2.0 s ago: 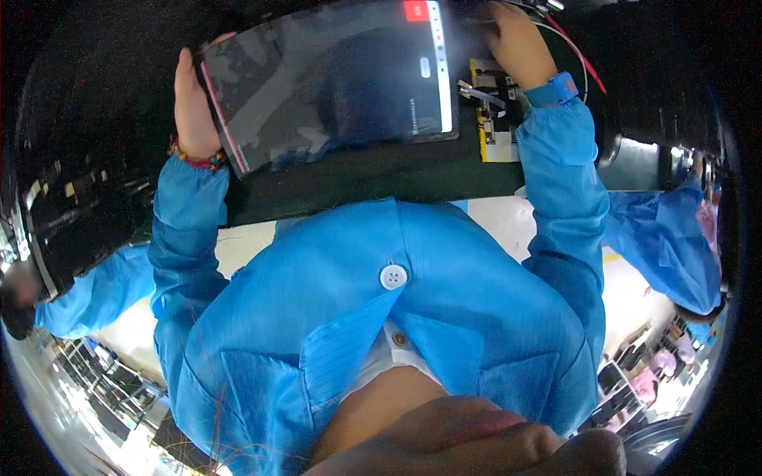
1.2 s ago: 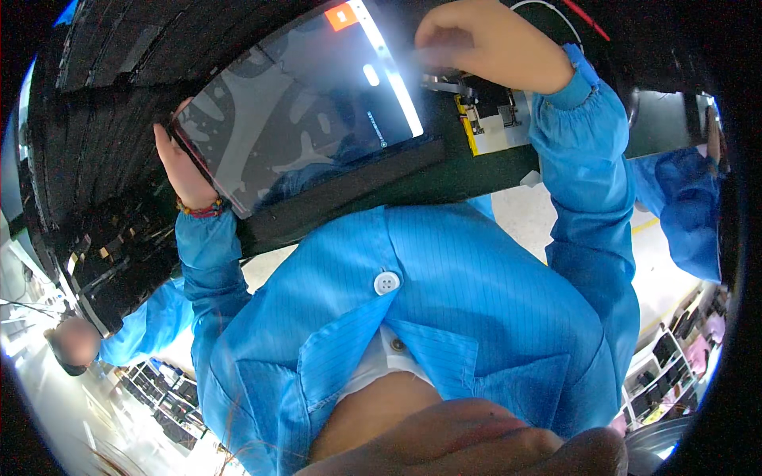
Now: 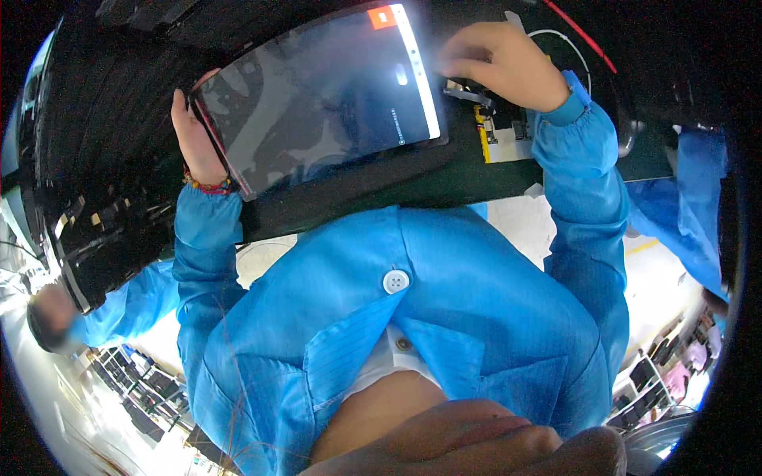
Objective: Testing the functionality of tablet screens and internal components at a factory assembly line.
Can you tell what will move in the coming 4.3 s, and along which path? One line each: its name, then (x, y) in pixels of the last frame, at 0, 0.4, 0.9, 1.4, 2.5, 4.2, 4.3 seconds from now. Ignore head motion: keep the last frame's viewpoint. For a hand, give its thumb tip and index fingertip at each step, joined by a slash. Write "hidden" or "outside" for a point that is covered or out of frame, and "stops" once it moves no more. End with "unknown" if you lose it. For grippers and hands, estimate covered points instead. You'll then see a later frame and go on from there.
white USB cable: (567, 39) (560, 40) (559, 38) (549, 38) (567, 36) stops
left hand: (179, 96)/(217, 72) (183, 94)/(221, 69) (182, 92)/(224, 66) (187, 91)/(227, 65) (191, 87)/(225, 66) (191, 83)/(228, 58) (190, 83)/(228, 58)
right hand: (444, 70)/(443, 59) (446, 70)/(443, 60) (448, 78)/(445, 57) (450, 73)/(446, 51) (524, 52)/(521, 43) (497, 88)/(507, 68) (497, 86)/(508, 65)

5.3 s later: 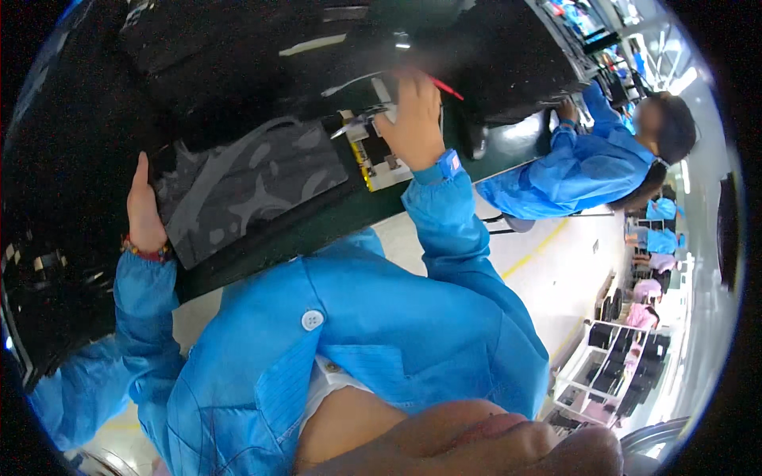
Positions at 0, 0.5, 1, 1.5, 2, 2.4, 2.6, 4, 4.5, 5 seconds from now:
tablet screen assembly with protective film: (252, 188) (256, 189) (257, 180) (170, 172) (36, 251) hidden hidden hidden hidden hidden
tablet screen assembly with protective film: hidden outside outside outside outside outside outside outside (276, 186) (257, 193)
left hand: (143, 153)/(173, 148) (155, 166)/(151, 195) (207, 221)/(169, 205) (131, 359)/(109, 240) unknown
right hand: (385, 111)/(387, 70) (331, 165)/(339, 139) (347, 164)/(353, 126) (349, 146)/(350, 93) (232, 267)/(226, 76) (265, 187)/(260, 69) (302, 152)/(287, 62) outside (405, 153)/(393, 133) (375, 161)/(355, 150)

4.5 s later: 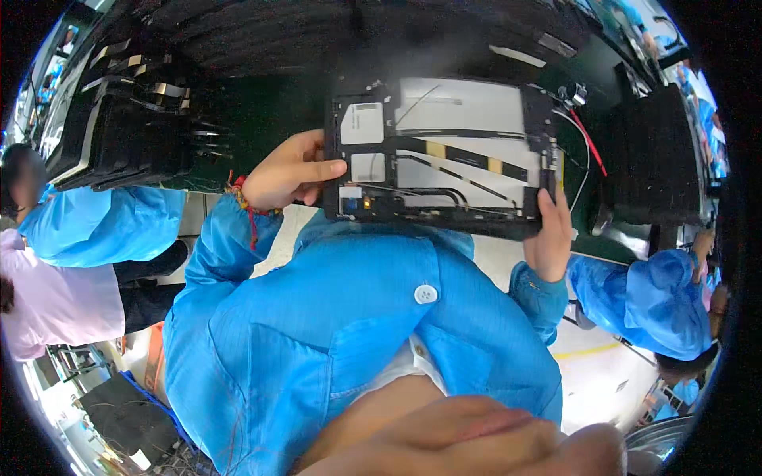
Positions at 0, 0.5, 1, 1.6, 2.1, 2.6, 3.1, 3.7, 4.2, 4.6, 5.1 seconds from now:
tablet screen assembly with protective film: (438, 155) (411, 152) (416, 182) (434, 129) (405, 155) (404, 155) (404, 166) (404, 172) (396, 151) (403, 130) (403, 130)
left hand: (345, 159)/(350, 151) (307, 141)/(310, 109) (346, 198)/(364, 188) (320, 141)/(322, 128) (328, 136)/(338, 127) (326, 133)/(337, 127) (331, 138)/(342, 127) (326, 160)/(300, 150) (442, 198)/(480, 194) (459, 187)/(481, 166) (506, 170)/(502, 161)
right hand: (546, 191)/(542, 170) (520, 184)/(507, 165) (487, 193)/(485, 136) (544, 134)/(536, 97) (510, 135)/(503, 127) (525, 157)/(528, 131) (516, 154)/(545, 131) (542, 158)/(545, 145) (548, 167)/(541, 156) (529, 176)/(525, 167) (526, 168)/(520, 162)

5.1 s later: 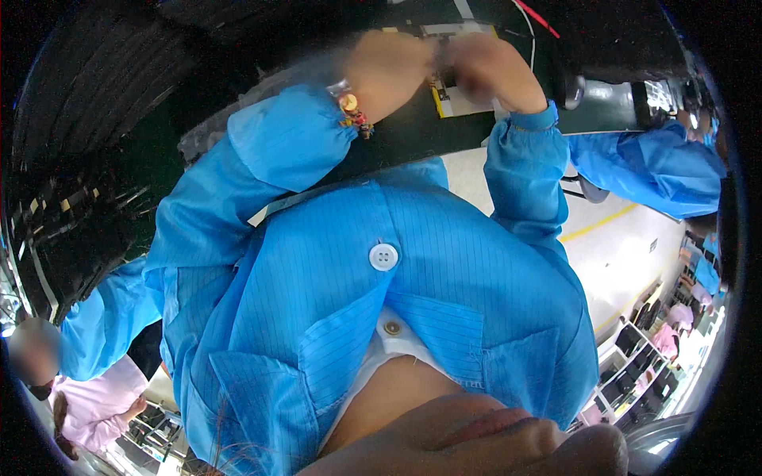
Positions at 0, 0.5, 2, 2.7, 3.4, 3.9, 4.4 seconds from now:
tablet screen assembly with protective film: (272, 89) (272, 89) (300, 94) (312, 109) (303, 76) stops
left hand: (431, 71)/(422, 62) (414, 78)/(406, 69) (374, 25)/(361, 7) (341, 51)/(319, 16) (420, 68)/(407, 54) (420, 69)/(409, 59) (420, 68)/(415, 57)
right hand: (454, 60)/(446, 55) (455, 54)/(447, 48) (437, 56)/(440, 45) (442, 36)/(429, 36) (440, 36)/(426, 20) (440, 32)/(431, 24) (440, 33)/(431, 26)

